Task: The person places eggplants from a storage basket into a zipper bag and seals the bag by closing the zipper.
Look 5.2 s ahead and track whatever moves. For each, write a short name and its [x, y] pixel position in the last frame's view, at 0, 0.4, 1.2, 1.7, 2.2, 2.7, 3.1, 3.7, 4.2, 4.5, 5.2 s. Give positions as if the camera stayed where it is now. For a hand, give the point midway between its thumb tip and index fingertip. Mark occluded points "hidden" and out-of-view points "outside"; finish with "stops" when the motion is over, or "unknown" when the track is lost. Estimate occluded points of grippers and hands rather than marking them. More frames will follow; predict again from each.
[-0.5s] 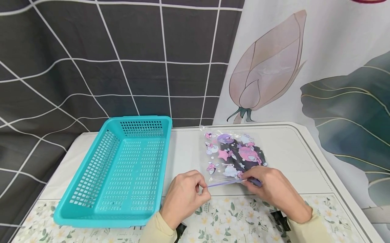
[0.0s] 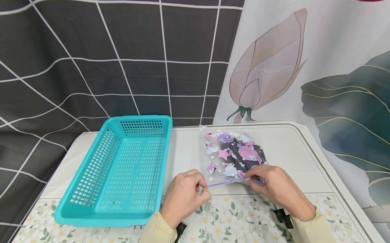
left hand: [206, 192] [205, 192] [204, 191] [204, 191] [203, 191] [203, 190] [202, 191] [201, 190] [200, 191] [199, 190] [202, 199]
right hand: [250, 180] [254, 181] [259, 179] [262, 180] [267, 178] [271, 177] [277, 176] [283, 175] [286, 175] [288, 175] [267, 177]

